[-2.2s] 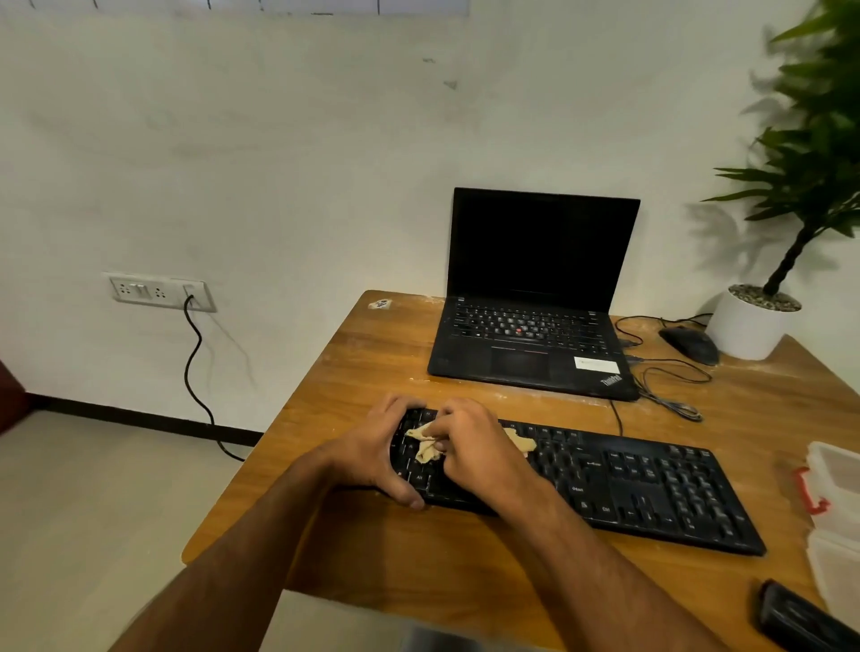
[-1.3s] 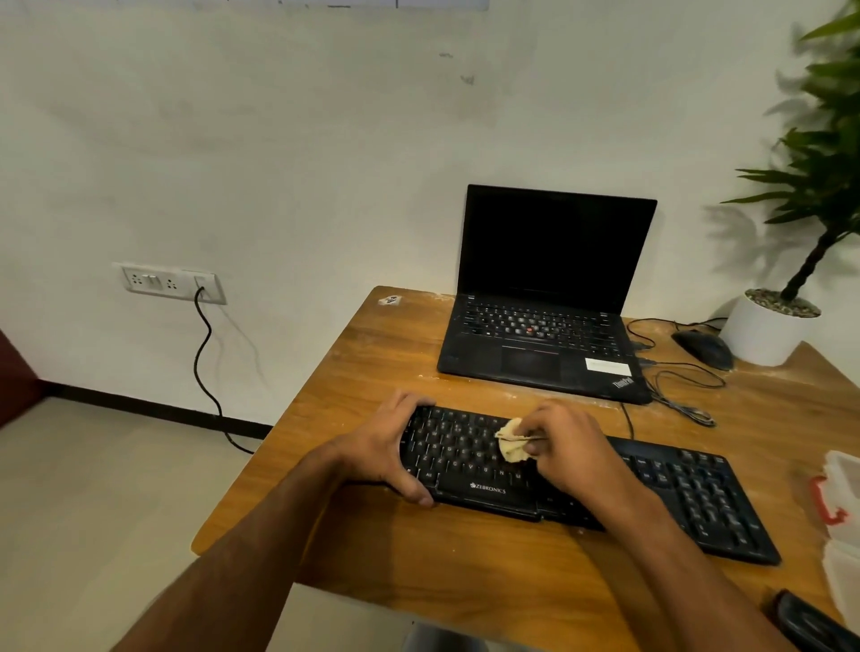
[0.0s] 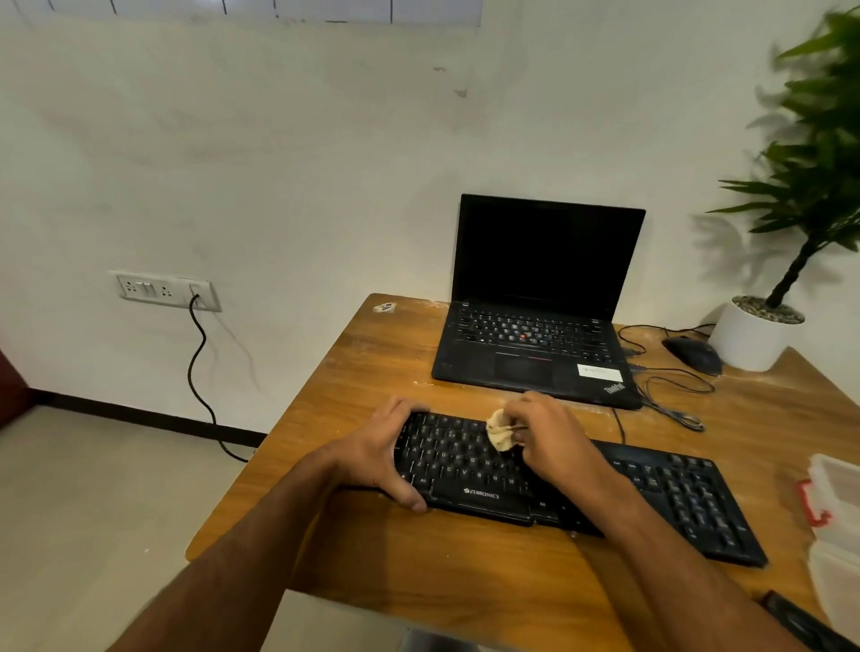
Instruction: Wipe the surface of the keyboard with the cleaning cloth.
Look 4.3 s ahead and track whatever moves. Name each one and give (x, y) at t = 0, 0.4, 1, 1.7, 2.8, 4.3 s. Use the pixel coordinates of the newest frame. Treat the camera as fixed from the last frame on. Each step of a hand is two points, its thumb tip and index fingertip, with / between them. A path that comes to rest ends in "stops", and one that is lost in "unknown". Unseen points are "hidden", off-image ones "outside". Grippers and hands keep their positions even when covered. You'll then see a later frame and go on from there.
beige cleaning cloth: (501, 430) (516, 435) (500, 435) (489, 428) (508, 449) (475, 480)
left hand: (420, 507)/(432, 413) (461, 515)/(471, 409) (459, 513)/(466, 414) stops
right hand: (516, 437)/(500, 428) (527, 435)/(509, 413) (501, 436)/(492, 433) (509, 434)/(490, 422) (529, 456)/(503, 439) (481, 492)/(462, 472)

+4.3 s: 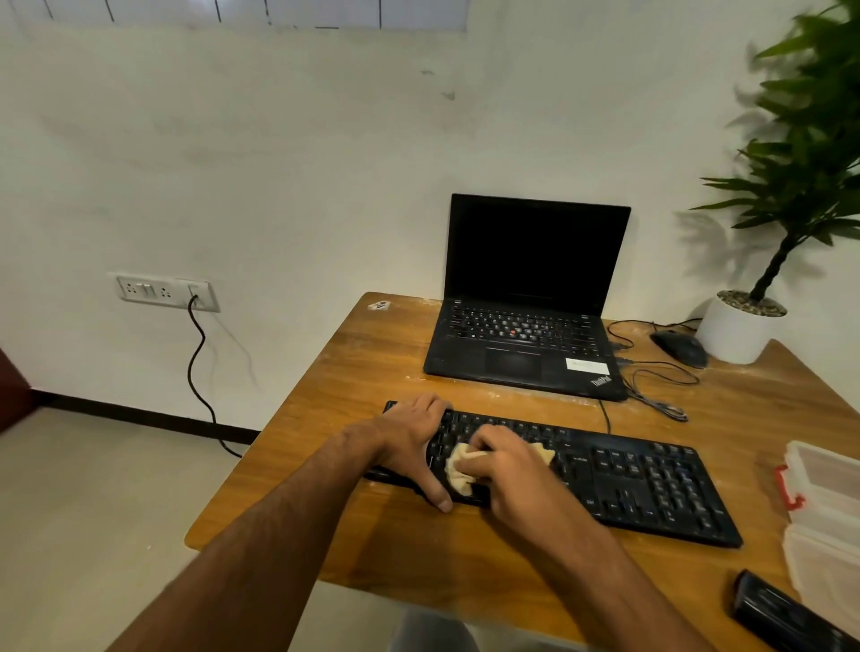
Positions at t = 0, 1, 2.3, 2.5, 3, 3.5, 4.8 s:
beige cleaning cloth: (462, 468) (456, 464) (492, 452) (548, 457) (536, 446) (515, 428) (559, 461)
left hand: (446, 501)/(454, 408) (446, 503)/(456, 409) (473, 510)/(480, 410) (473, 510)/(480, 411) (473, 510)/(480, 409) (473, 511)/(480, 411) (475, 509)/(483, 419)
right hand: (468, 479)/(449, 461) (457, 469)/(438, 449) (503, 462)/(483, 444) (569, 455)/(539, 439) (557, 452)/(530, 432) (533, 433)/(512, 414) (489, 443)/(476, 427)

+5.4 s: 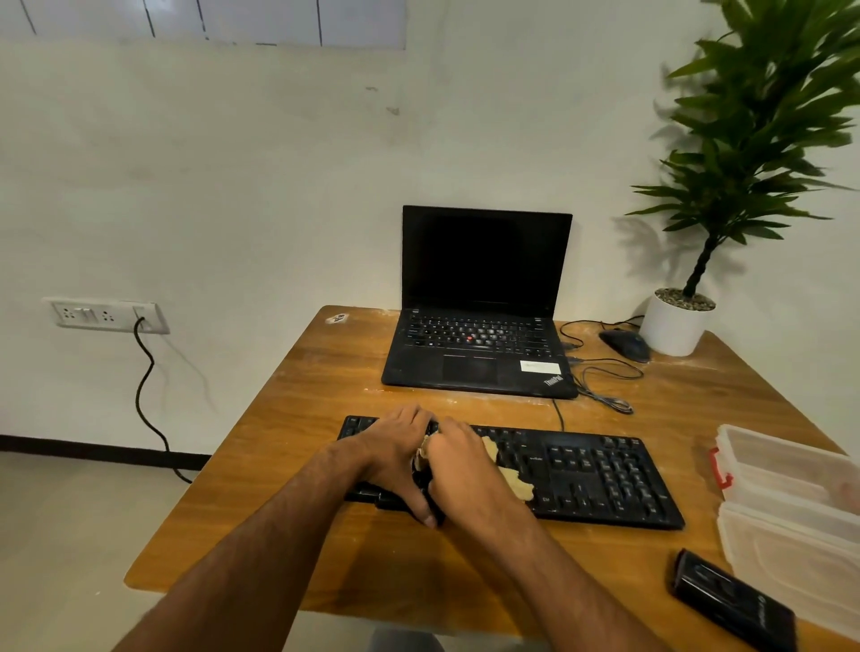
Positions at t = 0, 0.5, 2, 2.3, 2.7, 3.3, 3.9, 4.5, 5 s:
beige cleaning cloth: (511, 479) (448, 463) (449, 495) (518, 489) (450, 463) (455, 419) (463, 427) (493, 434) (497, 445)
black wired keyboard: (503, 470) (503, 470) (503, 469) (492, 467) (474, 463) stops
left hand: (433, 519)/(439, 424) (433, 518)/(439, 419) (429, 517)/(438, 419) (418, 509)/(431, 415) (449, 515)/(451, 412) (442, 516)/(444, 426) stops
right hand: (429, 480)/(428, 448) (445, 495)/(452, 461) (452, 502)/(436, 478) (533, 491)/(506, 467) (459, 472)/(440, 446) (479, 425)/(454, 409) (479, 433)/(459, 415) (515, 432)/(503, 431) (516, 438)/(499, 432)

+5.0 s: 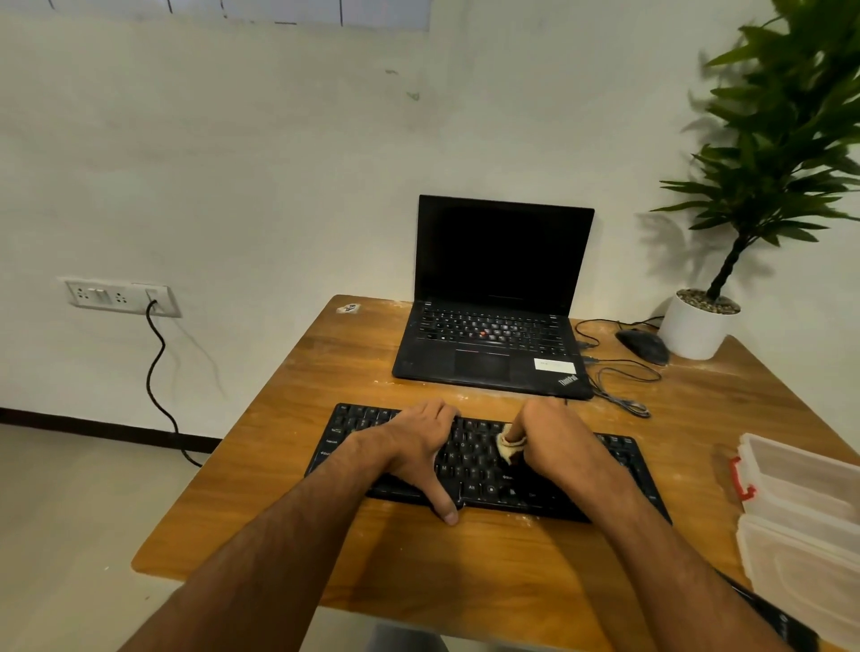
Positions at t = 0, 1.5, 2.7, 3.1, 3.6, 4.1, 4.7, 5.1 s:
beige cleaning cloth: (509, 445) (514, 455) (459, 466) (483, 470) (508, 486) (499, 480) (519, 429) (558, 534)
left hand: (451, 516)/(461, 414) (451, 515)/(461, 414) (452, 516)/(461, 414) (453, 514)/(461, 416) (452, 515)/(461, 414) (451, 516)/(460, 414) (494, 516)/(490, 423) (493, 519)/(489, 424)
right hand: (530, 439)/(511, 432) (535, 465)/(514, 439) (457, 499)/(453, 463) (460, 503)/(472, 464) (514, 510)/(499, 469) (507, 507)/(492, 467) (532, 439)/(523, 424) (546, 498)/(536, 476)

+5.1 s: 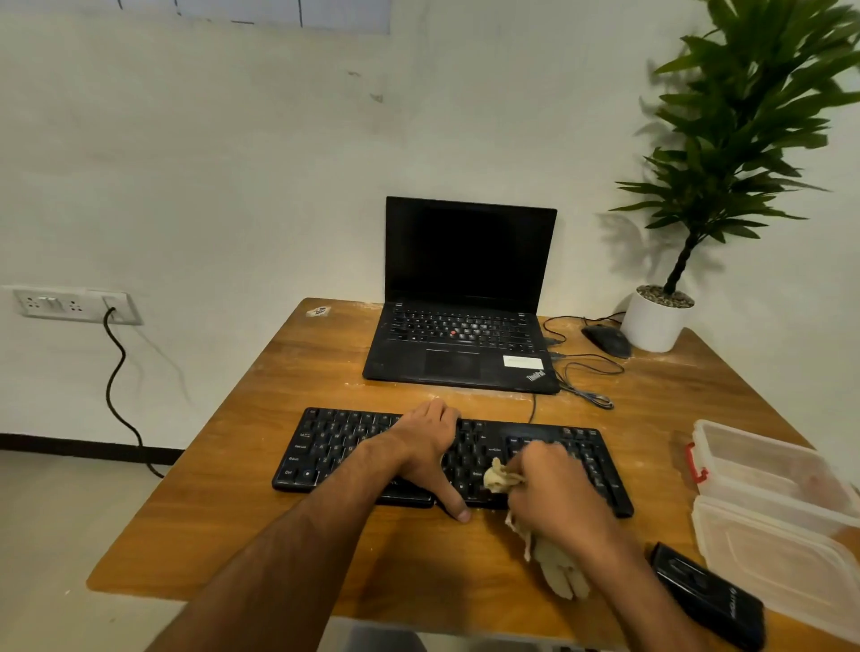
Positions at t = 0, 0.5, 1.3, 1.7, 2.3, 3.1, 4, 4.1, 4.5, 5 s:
beige cleaning cloth: (524, 524) (517, 521) (469, 473) (494, 454) (488, 424) (509, 424) (525, 454) (535, 422) (532, 446) (567, 488)
right hand: (513, 490)/(503, 469) (506, 492)/(501, 464) (473, 485)/(470, 459) (513, 464)/(492, 440) (507, 429)/(487, 423) (518, 424)/(504, 422) (529, 452)/(518, 438) (534, 421)/(530, 402) (542, 451)/(531, 437) (544, 442)/(537, 432)

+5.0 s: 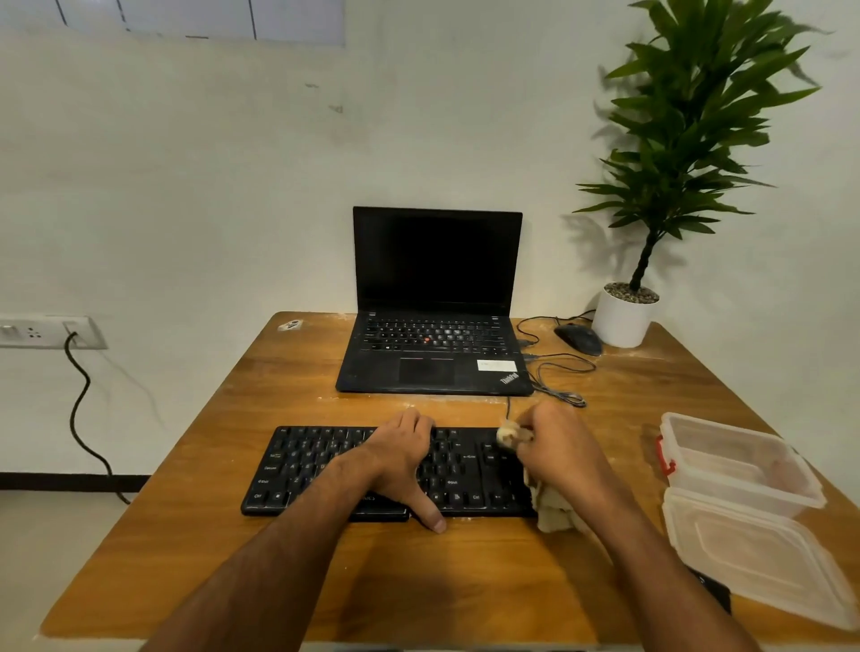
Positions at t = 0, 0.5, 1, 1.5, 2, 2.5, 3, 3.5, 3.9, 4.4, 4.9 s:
beige cleaning cloth: (540, 489) (532, 504) (502, 472) (480, 470) (504, 466) (485, 486) (486, 494) (486, 500) (466, 497) (506, 488) (514, 532)
left hand: (442, 523)/(435, 428) (442, 523)/(435, 427) (442, 523)/(435, 426) (442, 523)/(435, 425) (443, 524)/(435, 429) (443, 524)/(434, 428) (442, 524)/(434, 430) (442, 524)/(433, 427) (442, 524)/(434, 427) (468, 526)/(455, 431) (483, 527)/(469, 431)
right hand: (516, 445)/(509, 435) (524, 464)/(517, 452) (519, 486)/(501, 460) (492, 478)/(474, 457) (519, 479)/(501, 448) (504, 492)/(483, 459) (502, 501)/(480, 452) (493, 517)/(476, 480) (472, 508)/(451, 479) (518, 505)/(500, 462) (513, 491)/(517, 486)

